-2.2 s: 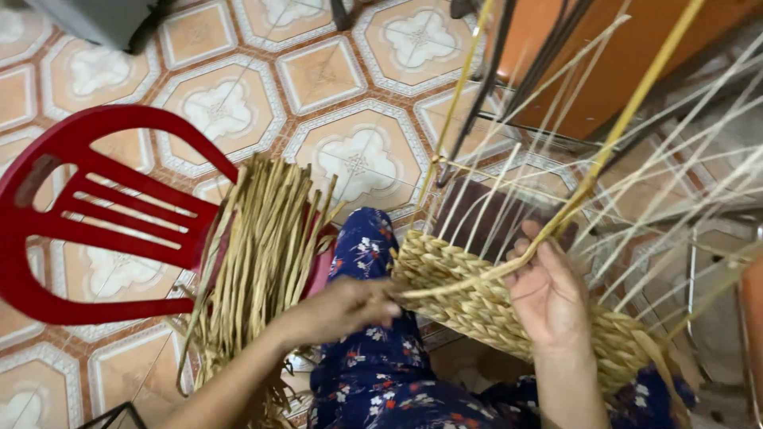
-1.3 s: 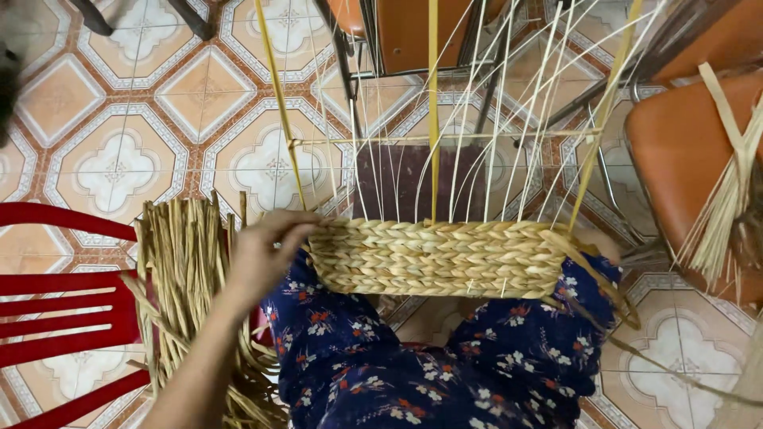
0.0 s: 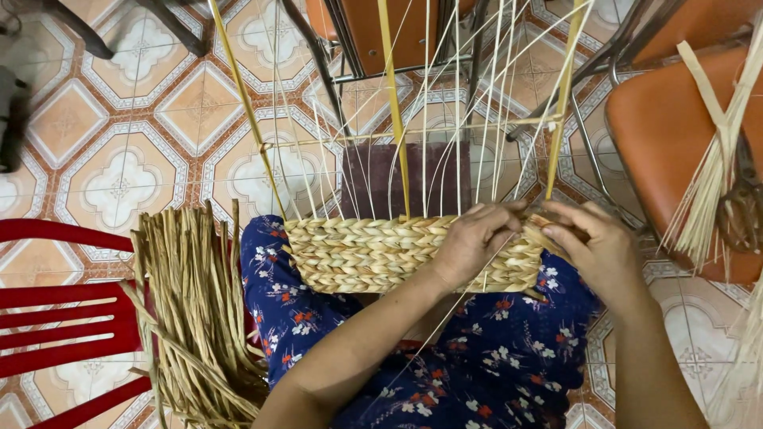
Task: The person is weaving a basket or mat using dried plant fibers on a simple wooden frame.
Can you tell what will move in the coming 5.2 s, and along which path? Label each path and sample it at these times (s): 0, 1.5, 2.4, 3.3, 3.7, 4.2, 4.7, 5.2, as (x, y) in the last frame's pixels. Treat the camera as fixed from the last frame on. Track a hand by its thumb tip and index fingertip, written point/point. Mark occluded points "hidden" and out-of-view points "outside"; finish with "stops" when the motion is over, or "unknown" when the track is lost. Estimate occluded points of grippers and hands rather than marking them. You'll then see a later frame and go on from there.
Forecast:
yellow-green dried fiber strand: (539, 222) (584, 173) (591, 317) (584, 289) (582, 292) (559, 336) (586, 245) (579, 156)
tan dried fiber strand: (569, 248) (569, 248) (569, 248) (578, 238) (556, 235) hidden hidden hidden
left hand: (520, 232)/(516, 231) (548, 229)/(535, 227) (532, 222)/(539, 224) (530, 225)/(523, 225) (522, 237)/(518, 234) (525, 230)/(518, 232) (533, 223)/(536, 227) (541, 229)/(525, 231)
right hand: (547, 233)/(545, 211) (555, 201)/(570, 192) (598, 305)/(587, 297) (571, 240)/(568, 231) (566, 231)/(563, 225) (528, 232)/(539, 225) (566, 250)/(562, 238) (543, 197)/(564, 183)

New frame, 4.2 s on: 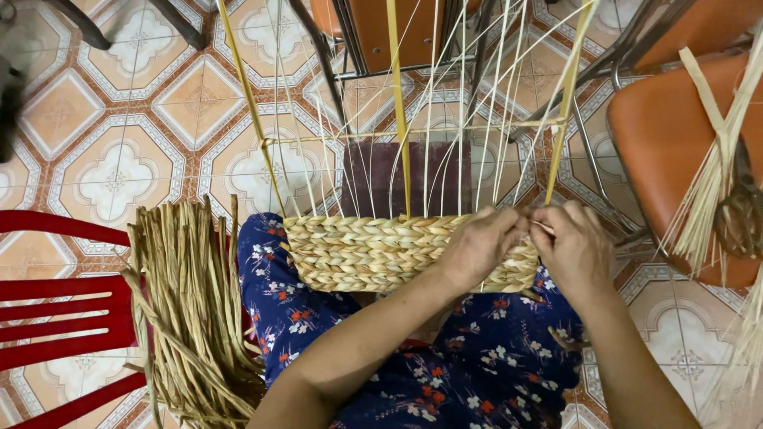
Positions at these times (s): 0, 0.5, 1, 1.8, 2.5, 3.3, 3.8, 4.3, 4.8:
yellow-green dried fiber strand: (560, 334) (589, 243) (583, 153) (602, 195) (616, 193) (665, 218) (676, 197) (673, 142) (630, 173)
left hand: (528, 227)/(520, 230) (535, 220)/(538, 225) (543, 226)/(527, 229) (527, 208)/(534, 204) (530, 200)/(532, 207) (505, 184)/(507, 172) (560, 212)/(550, 210) (555, 208)/(549, 199) (534, 215)/(532, 200)
right hand: (530, 230)/(541, 223) (569, 248)/(564, 236) (546, 195)/(567, 181) (560, 186)/(553, 158) (650, 162)/(641, 161) outside/(757, 193) (618, 232)/(625, 192) (561, 220)/(552, 216) (553, 215)/(550, 208)

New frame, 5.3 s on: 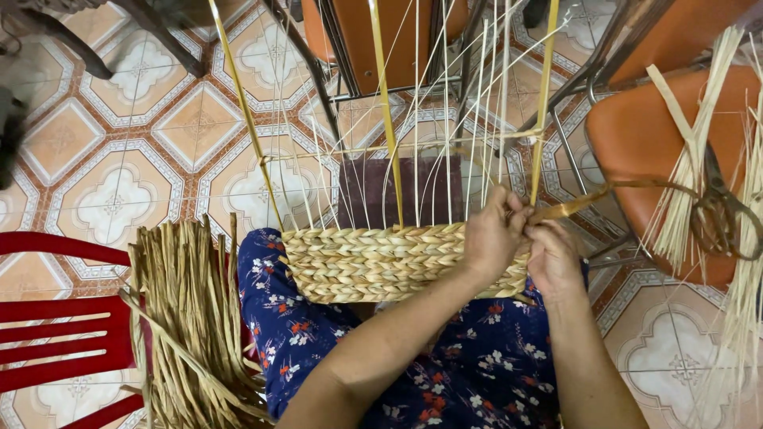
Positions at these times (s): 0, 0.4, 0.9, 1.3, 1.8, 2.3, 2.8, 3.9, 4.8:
yellow-green dried fiber strand: (610, 186) (597, 273) (463, 256) (389, 286) (376, 295) (403, 305) (453, 161) (436, 306) (426, 232)
tan dried fiber strand: hidden (497, 202) (544, 329) (500, 342) (453, 316) (474, 283) (522, 269) (379, 84) (393, 223)
left hand: (520, 208)/(520, 213) (509, 243)/(504, 230) (447, 285)/(457, 288) (401, 324)/(405, 343) (498, 224)/(502, 208) (506, 236)/(500, 232) (499, 225)/(497, 238) (507, 208)/(508, 174) (364, 246)/(349, 237)
right hand: (530, 227)/(527, 214) (528, 235)/(538, 212) (531, 219)/(512, 189) (528, 223)/(512, 206) (529, 217)/(526, 203) (529, 215)/(525, 201) (522, 215)/(525, 200) (518, 205)/(513, 204) (517, 205)/(520, 203)

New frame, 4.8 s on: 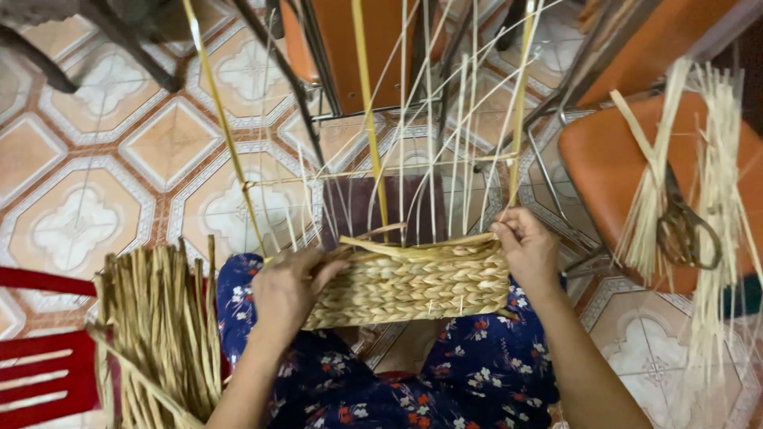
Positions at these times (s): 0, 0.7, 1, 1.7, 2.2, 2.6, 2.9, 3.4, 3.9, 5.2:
yellow-green dried fiber strand: (411, 253) (407, 274) (407, 274) (439, 305) (418, 280) stops
tan dried fiber strand: (381, 248) (357, 275) stops
thin white reed stick: hidden hidden (622, 245) (621, 250) (594, 299) (611, 290) (580, 311) (484, 285) (482, 187) (508, 139)
left hand: (351, 268)/(334, 259) (241, 307)/(228, 288) (251, 286)/(249, 280) (424, 299)/(426, 291) (511, 343)/(540, 307) (536, 344)/(547, 325) (534, 338)/(553, 319) (527, 301)/(541, 312) (406, 143)/(422, 130) (486, 246)/(483, 233)
right hand: (498, 225)/(500, 223) (571, 238)/(573, 232) (606, 265)/(622, 273) (613, 261)/(612, 265) (543, 347)/(534, 346) (598, 311)/(612, 304) (568, 329)/(564, 327) (575, 306)/(595, 264) (561, 287)/(550, 280) (523, 195)/(518, 189)

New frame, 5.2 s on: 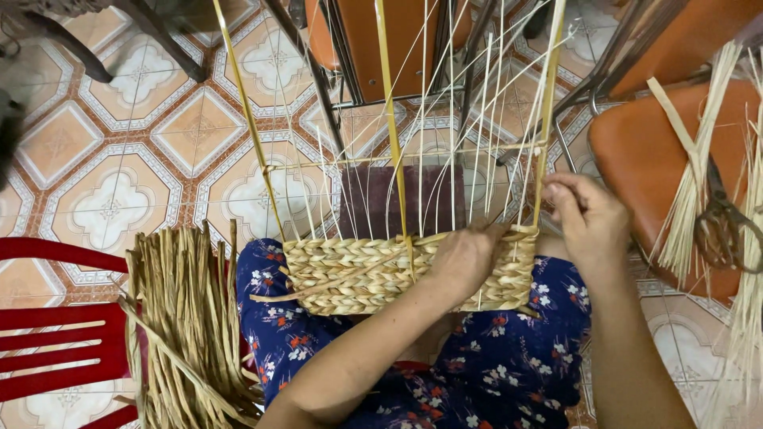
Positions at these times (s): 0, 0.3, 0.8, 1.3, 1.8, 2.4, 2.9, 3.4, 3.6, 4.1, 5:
yellow-green dried fiber strand: (412, 268) (477, 235) (383, 145) (385, 178) (422, 246) (371, 167) (354, 201) (338, 207) (338, 207) (338, 207) (393, 253)
tan dried fiber strand: (364, 269) (364, 269) (364, 269) (364, 269) (364, 269) (364, 269) (364, 269) (345, 156) (357, 151) (331, 186) (420, 245)
left hand: (506, 241)/(504, 228) (479, 236)/(469, 240) (459, 261)/(438, 253) (498, 194)/(501, 194) (432, 209)/(441, 157) (428, 229)/(436, 211) (452, 260)/(449, 235) (474, 220)/(463, 218) (484, 223)/(491, 199) (465, 208)/(465, 164) (389, 269)/(395, 269)
right hand: (548, 190)/(543, 183) (497, 239)/(496, 227) (510, 220)/(513, 217) (517, 218)/(515, 209) (505, 219)/(500, 212) (507, 221)/(506, 215) (525, 208)/(520, 200) (495, 222)/(495, 219) (505, 220)/(503, 215) (495, 222)/(491, 228) (483, 248)/(477, 224)

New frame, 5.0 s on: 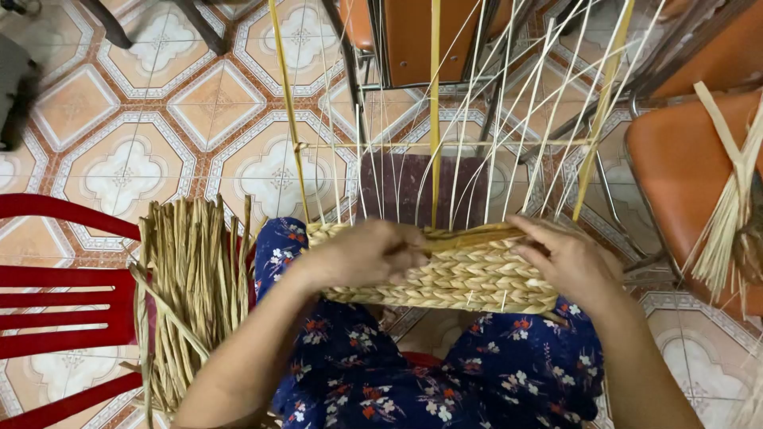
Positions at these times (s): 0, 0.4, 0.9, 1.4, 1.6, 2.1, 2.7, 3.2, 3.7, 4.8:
yellow-green dried fiber strand: (435, 242) (406, 137) (424, 180) (446, 242) (401, 249) (419, 237) (369, 253) (369, 253) (369, 253) (431, 162)
tan dried fiber strand: (459, 236) (367, 230) (367, 230) (364, 252) (366, 253) (414, 265) (371, 277) (440, 127) (386, 178) (373, 228)
left hand: (422, 258)/(426, 258) (491, 250)/(480, 242) (489, 165)/(510, 179) (428, 229)/(431, 225) (475, 255)/(469, 234) (421, 240)/(406, 249) (437, 254)/(448, 238) (483, 233)/(488, 209) (471, 189)/(475, 148) (480, 206)/(483, 207)
right hand: (515, 244)/(509, 219) (513, 220)/(513, 216) (517, 213)/(515, 208) (513, 219)/(513, 213) (512, 215)/(514, 205) (513, 220)/(513, 216) (519, 225)/(512, 211) (510, 216)/(506, 212) (501, 223)/(495, 219) (496, 211)/(494, 208)

